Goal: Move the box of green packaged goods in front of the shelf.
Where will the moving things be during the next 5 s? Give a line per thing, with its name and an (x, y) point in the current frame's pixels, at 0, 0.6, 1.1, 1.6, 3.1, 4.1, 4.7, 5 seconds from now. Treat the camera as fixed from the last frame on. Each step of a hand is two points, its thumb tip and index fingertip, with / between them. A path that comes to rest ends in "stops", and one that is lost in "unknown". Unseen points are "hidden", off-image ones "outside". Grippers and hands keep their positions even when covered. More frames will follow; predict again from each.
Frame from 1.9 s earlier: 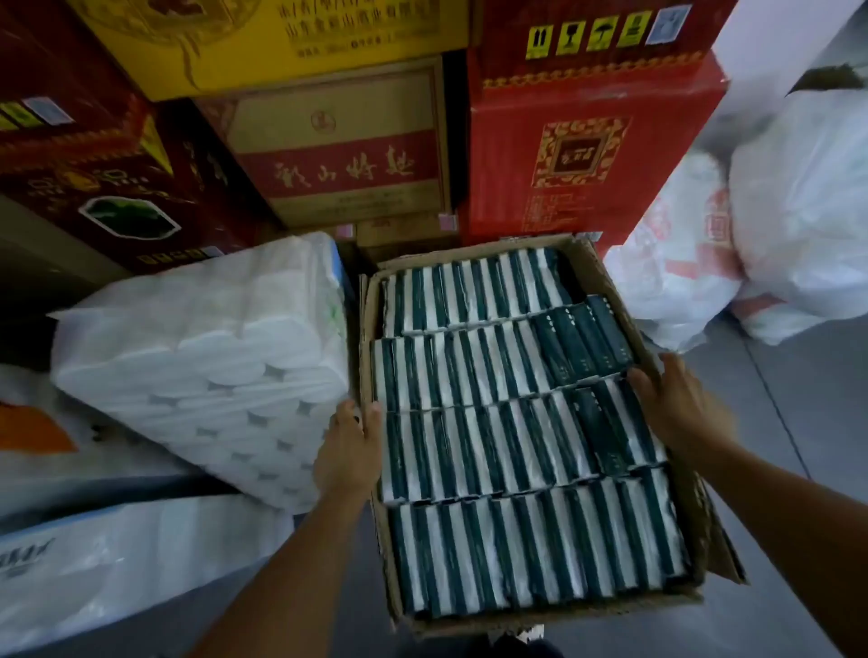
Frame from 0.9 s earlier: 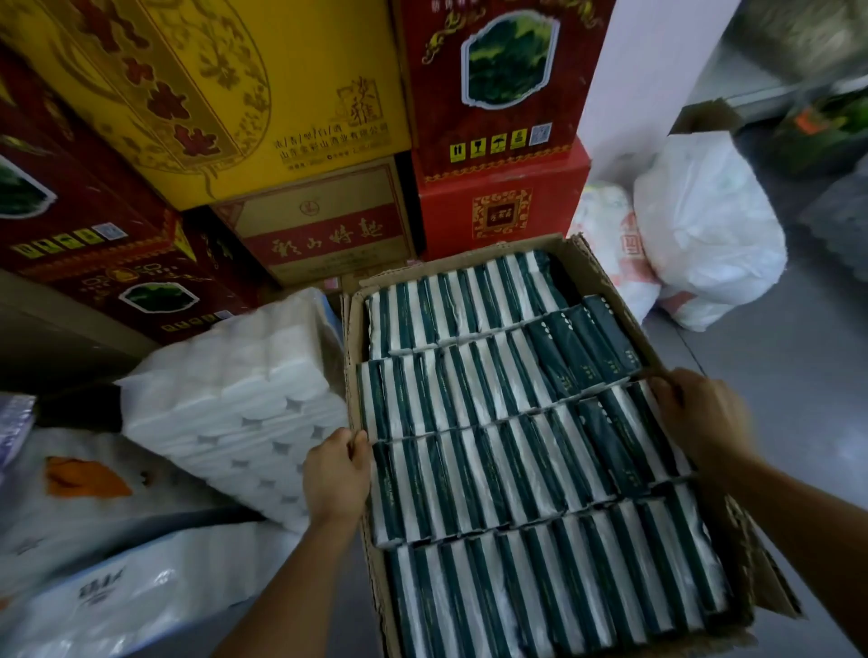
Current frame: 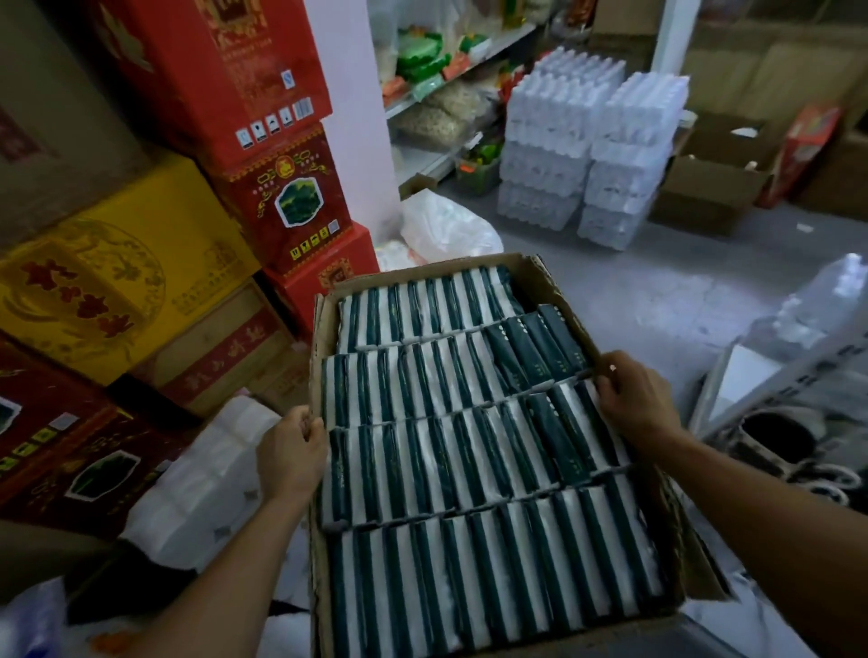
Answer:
cardboard box of green packs: (488, 454) outside outside hidden hidden hidden hidden hidden
left hand: (310, 419)/(309, 442) (465, 520)/(461, 539) outside unknown
right hand: (602, 377)/(596, 370) outside unknown

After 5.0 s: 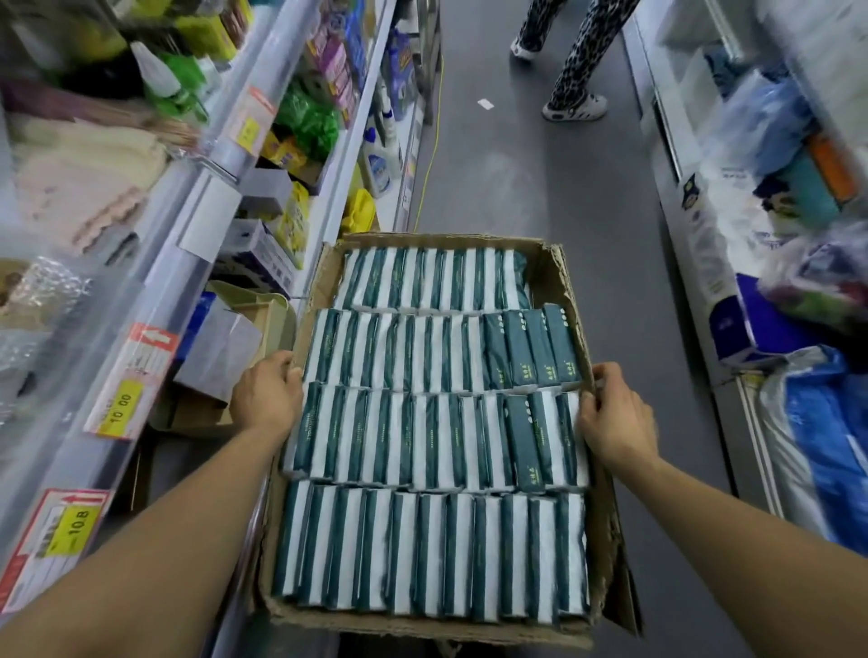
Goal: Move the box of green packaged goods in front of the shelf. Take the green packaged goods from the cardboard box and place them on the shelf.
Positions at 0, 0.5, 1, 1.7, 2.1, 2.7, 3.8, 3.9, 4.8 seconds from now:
dark green tissue pack: hidden hidden hidden hidden hidden (512, 232) outside outside outside
dark green tissue pack: hidden hidden hidden hidden hidden (474, 249) (433, 61) outside outside
left hand: (292, 367)/(290, 359) (368, 347)/(330, 312) (519, 318)/(477, 293) (494, 290)/(476, 282) (498, 287)/(474, 282) (472, 260)/(481, 244) outside/(429, 68) outside outside
right hand: (595, 390)/(593, 381) (565, 328)/(564, 287) (603, 254)/(571, 229) (533, 266)/(503, 273) (549, 277)/(531, 273) (529, 195)/(514, 181) outside outside outside

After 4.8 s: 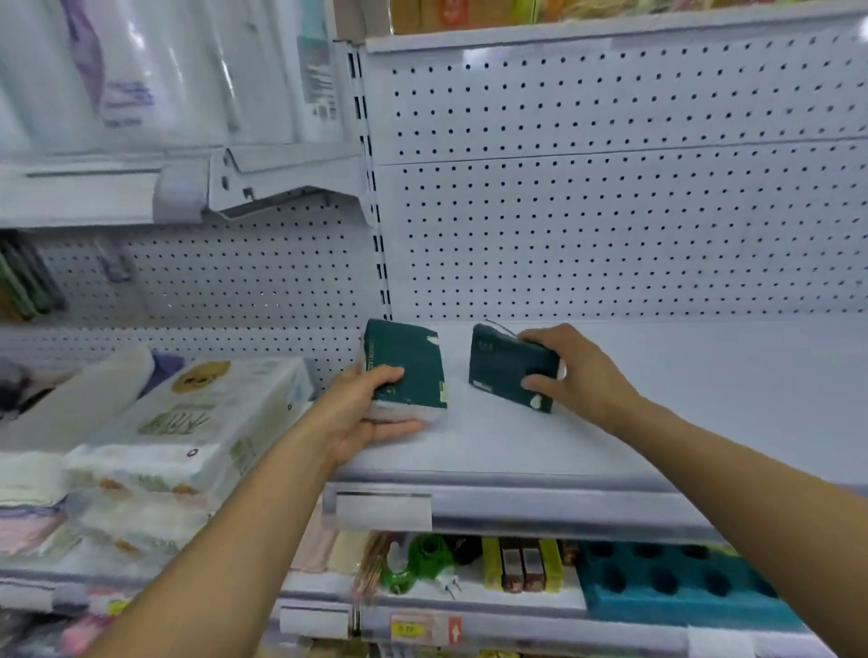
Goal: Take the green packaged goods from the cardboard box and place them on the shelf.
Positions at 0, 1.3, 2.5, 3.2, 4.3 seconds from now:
dark green tissue pack: (513, 368) (456, 307) (449, 309) (438, 304) (438, 304)
dark green tissue pack: (404, 368) (410, 319) (517, 305) (512, 298) (512, 298)
left hand: (406, 373)/(403, 366) (396, 307)/(391, 300) (446, 311)/(426, 280) (451, 288)/(414, 245) outside
right hand: (526, 380)/(518, 340) (471, 284)/(471, 261) (531, 302)/(535, 276) (528, 285)/(543, 249) outside

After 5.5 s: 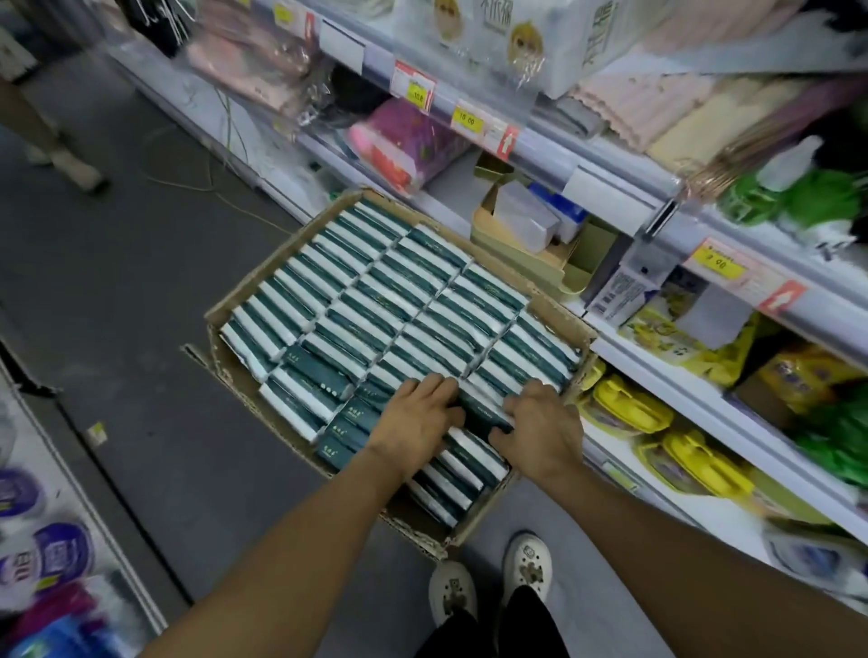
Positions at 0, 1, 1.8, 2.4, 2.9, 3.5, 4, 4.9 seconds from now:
dark green tissue pack: (488, 403) outside hidden outside outside outside stops
dark green tissue pack: (473, 418) outside hidden outside outside hidden hidden hidden

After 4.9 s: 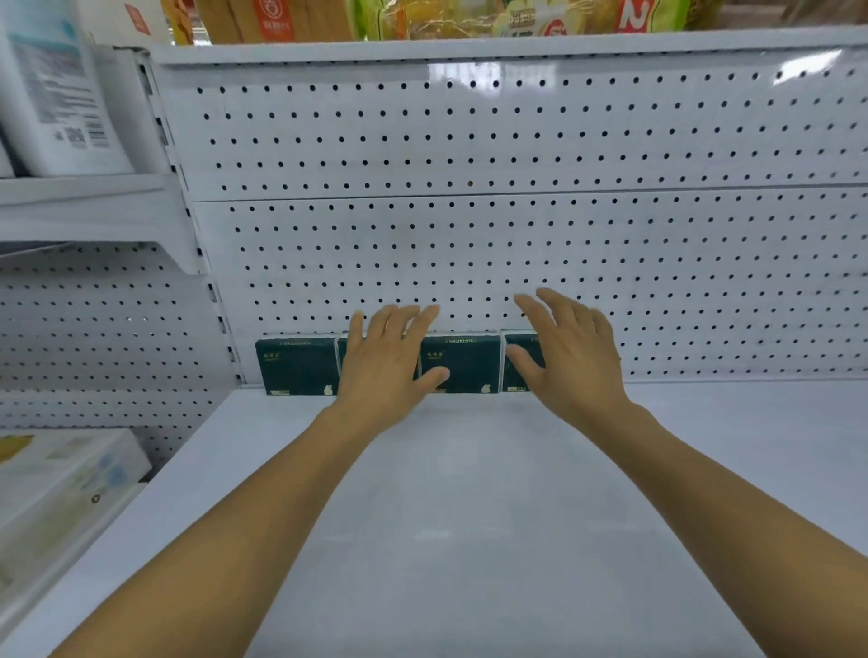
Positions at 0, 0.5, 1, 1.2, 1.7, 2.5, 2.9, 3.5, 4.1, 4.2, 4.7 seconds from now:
dark green tissue pack: hidden hidden hidden hidden outside outside outside (382, 629) (665, 457) (673, 431) (633, 371)
dark green tissue pack: hidden hidden hidden hidden outside outside outside outside (535, 441) (546, 430) (562, 385)
left hand: (445, 359)/(430, 297) (296, 459)/(270, 389) outside outside outside outside outside (96, 593)/(121, 565) (526, 422)/(500, 377) (537, 411)/(522, 380) (559, 370)/(555, 352)
right hand: (510, 343)/(521, 295) (383, 440)/(399, 377) outside outside outside outside outside (403, 622)/(389, 581) (699, 467)/(690, 420) (707, 436)/(697, 397) (662, 370)/(651, 340)

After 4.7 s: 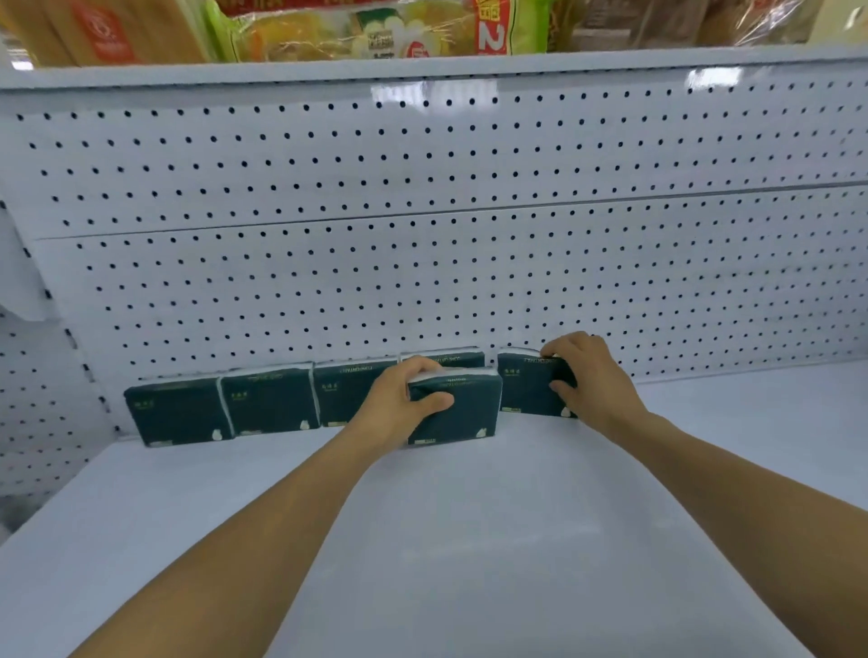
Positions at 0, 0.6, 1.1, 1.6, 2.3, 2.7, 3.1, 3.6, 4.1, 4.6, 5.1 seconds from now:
dark green tissue pack: (453, 408) (461, 402) (596, 408) (620, 374) (611, 367) (611, 367) (611, 367) hidden hidden hidden hidden
left hand: (450, 393)/(446, 375) (457, 383)/(450, 368) (523, 374)/(511, 335) (502, 406)/(520, 349) (527, 375)/(525, 312) (542, 396)/(500, 327) (466, 523)/(410, 442) outside outside outside outside
right hand: (558, 382)/(547, 353) (523, 343)/(519, 324) (607, 401)/(589, 373) (632, 367)/(620, 339) (606, 354)/(606, 314) (607, 388)/(616, 329) (528, 493)/(529, 409) outside/(81, 653) outside outside outside

